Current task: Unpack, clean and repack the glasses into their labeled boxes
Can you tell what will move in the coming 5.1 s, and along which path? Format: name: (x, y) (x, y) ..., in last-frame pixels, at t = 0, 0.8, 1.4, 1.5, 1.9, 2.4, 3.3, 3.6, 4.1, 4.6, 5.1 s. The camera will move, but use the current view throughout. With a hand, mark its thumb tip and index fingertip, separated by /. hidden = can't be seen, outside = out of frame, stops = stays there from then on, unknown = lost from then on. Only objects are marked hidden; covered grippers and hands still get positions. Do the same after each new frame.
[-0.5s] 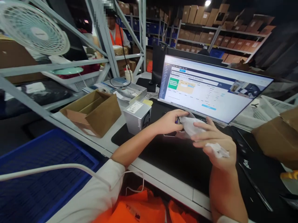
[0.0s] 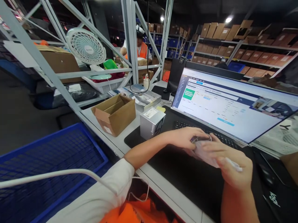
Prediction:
grey drawstring pouch: (199, 146) (199, 143) (203, 138) (198, 126) (210, 132) (204, 130) (199, 124) (195, 124) (197, 139) (194, 136) (191, 138)
white tissue: (212, 155) (204, 144) (214, 143) (215, 148) (212, 143) (206, 140) (197, 131) hidden hidden hidden hidden
left hand: (194, 146)/(212, 140) (194, 136)/(211, 139) (195, 136)/(209, 133) (198, 141)/(213, 139) (211, 149)/(205, 124) (204, 135)/(205, 129) (200, 128)/(196, 125) (186, 121)/(192, 115) (195, 128)/(195, 125) (188, 121)/(183, 121) (194, 108)/(177, 117)
right hand: (215, 155)/(210, 154) (204, 137)/(203, 148) (214, 136)/(211, 142) (210, 138)/(211, 139) (203, 137)/(212, 136) (197, 140)/(204, 127) (209, 138)/(205, 137) (220, 142)/(219, 146) (256, 136)/(241, 134) (234, 153)/(226, 150) (245, 136)/(243, 133)

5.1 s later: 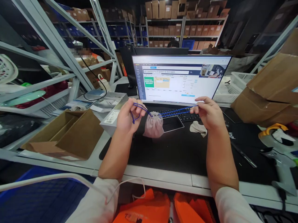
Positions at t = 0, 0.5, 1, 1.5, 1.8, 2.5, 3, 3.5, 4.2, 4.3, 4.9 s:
grey drawstring pouch: (154, 126) (168, 123) (192, 130) (195, 137) (202, 129) (180, 151) (174, 150) (178, 153) (175, 158) (171, 157) (173, 153)
black zippered glasses case: (171, 123) (171, 123) (170, 123) (166, 115) (173, 148) (175, 154) (173, 153) (177, 154) (174, 152) (172, 152) (175, 153)
left hand: (138, 97)/(133, 112) (150, 108)/(158, 117) (167, 126)/(163, 126) (161, 120)/(157, 123) (171, 156)/(167, 160) (171, 162)/(165, 147) (168, 154)/(166, 147) (175, 157)/(179, 151) (162, 155)/(162, 142) (165, 154)/(163, 141) (167, 161)/(162, 164)
right hand: (197, 103)/(195, 101) (175, 113)/(174, 112) (202, 123)/(202, 123) (206, 131)/(207, 130) (217, 130)/(216, 129) (189, 155)/(189, 148) (185, 153)/(184, 148) (198, 160)/(204, 166) (190, 153)/(185, 148) (180, 156)/(177, 155) (194, 153)/(189, 152)

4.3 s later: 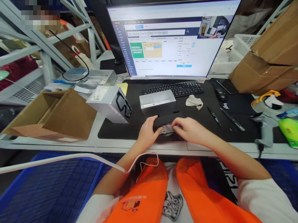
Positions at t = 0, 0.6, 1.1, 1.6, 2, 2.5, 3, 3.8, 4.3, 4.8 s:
grey drawstring pouch: (167, 129) (168, 126) (175, 123) hidden hidden hidden hidden hidden hidden hidden
black zippered glasses case: (168, 125) (170, 125) (176, 125) (178, 125) (173, 126) (177, 126) (173, 109) (172, 101) (156, 91) (154, 90)
left hand: (161, 127)/(158, 116) (163, 133)/(158, 136) (168, 129)/(173, 125) (175, 136)/(173, 112) (180, 132)/(177, 124) (175, 119)/(178, 115) (143, 100)/(155, 100) (164, 105)/(161, 88) (143, 87)/(140, 85) (141, 89)/(137, 86)
right hand: (175, 127)/(172, 127) (189, 123)/(184, 123) (185, 123)/(183, 123) (187, 124)/(195, 129) (171, 122)/(177, 127) (182, 128)/(182, 129) (197, 109)/(195, 110) (188, 96)/(188, 98) (173, 89)/(166, 90) (168, 86)/(169, 78)

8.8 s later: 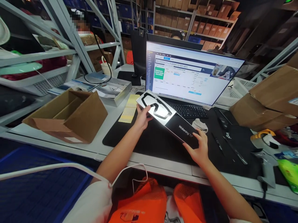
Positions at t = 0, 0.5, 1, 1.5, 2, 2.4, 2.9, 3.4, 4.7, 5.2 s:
silver box sleeve with glasses print: (156, 108) (156, 108) (156, 108) (174, 113) (175, 122) (182, 131) (181, 124) (178, 118) (180, 127) (180, 129)
grey barcode scanner: (267, 167) (267, 167) (267, 167) (267, 167) (267, 167) (269, 169) (269, 173) (248, 160) (260, 153) (260, 153)
left hand: (150, 106)/(143, 101) (150, 105)/(144, 102) (151, 107)/(140, 99) (170, 125)/(150, 108) (173, 138)/(170, 121) (171, 146)/(171, 117) (172, 135)/(168, 113) (171, 132)/(163, 109) (166, 130)/(169, 117) (133, 103)/(131, 102)
right hand: (185, 141)/(193, 133) (184, 142)/(188, 134) (186, 143)/(190, 133) (177, 130)/(192, 113) (223, 138)/(224, 130) (259, 161)/(271, 170) (256, 169)/(253, 167) (234, 166)/(234, 169) (220, 123)/(222, 119) (222, 124)/(224, 121)

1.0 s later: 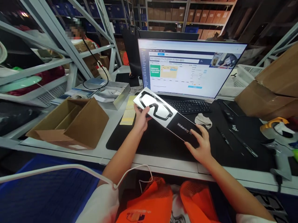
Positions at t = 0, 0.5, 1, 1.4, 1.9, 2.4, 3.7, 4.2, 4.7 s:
silver box sleeve with glasses print: (155, 107) (173, 111) (176, 120) (184, 129) (182, 121) (178, 115) (181, 125) stops
grey barcode scanner: (281, 159) (281, 159) (281, 159) (283, 161) (283, 166) (257, 156) (272, 145) stops
left hand: (150, 107)/(138, 100) (170, 125)/(148, 108) (175, 137)/(171, 119) (174, 145)/(172, 115) (174, 134)/(167, 111) (173, 131)/(162, 108) (167, 129)/(170, 115) (132, 105)/(130, 104) (136, 113)/(126, 110)
right hand: (188, 141)/(192, 130) (178, 128)/(192, 109) (229, 132)/(229, 124) (270, 152)/(286, 162) (268, 163)/(264, 161) (241, 164)/(242, 165) (225, 116)/(227, 112) (227, 117)/(229, 113) (227, 116)/(230, 112)

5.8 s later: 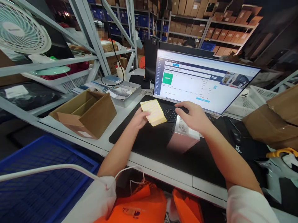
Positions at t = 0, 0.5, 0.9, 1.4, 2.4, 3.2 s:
stack of yellow label sheets: (153, 112) (152, 108) (148, 106) (148, 106) (139, 112) (136, 120)
left hand: (152, 113)/(151, 106) (151, 110)/(155, 106) (152, 110)/(156, 108) (156, 113)/(158, 113) (140, 108)/(141, 106) (140, 114)/(134, 109)
right hand: (177, 109)/(174, 107) (156, 108)/(154, 98) (159, 104)/(157, 105) (159, 105)/(157, 107) (195, 130)/(194, 131) (206, 143)/(203, 140)

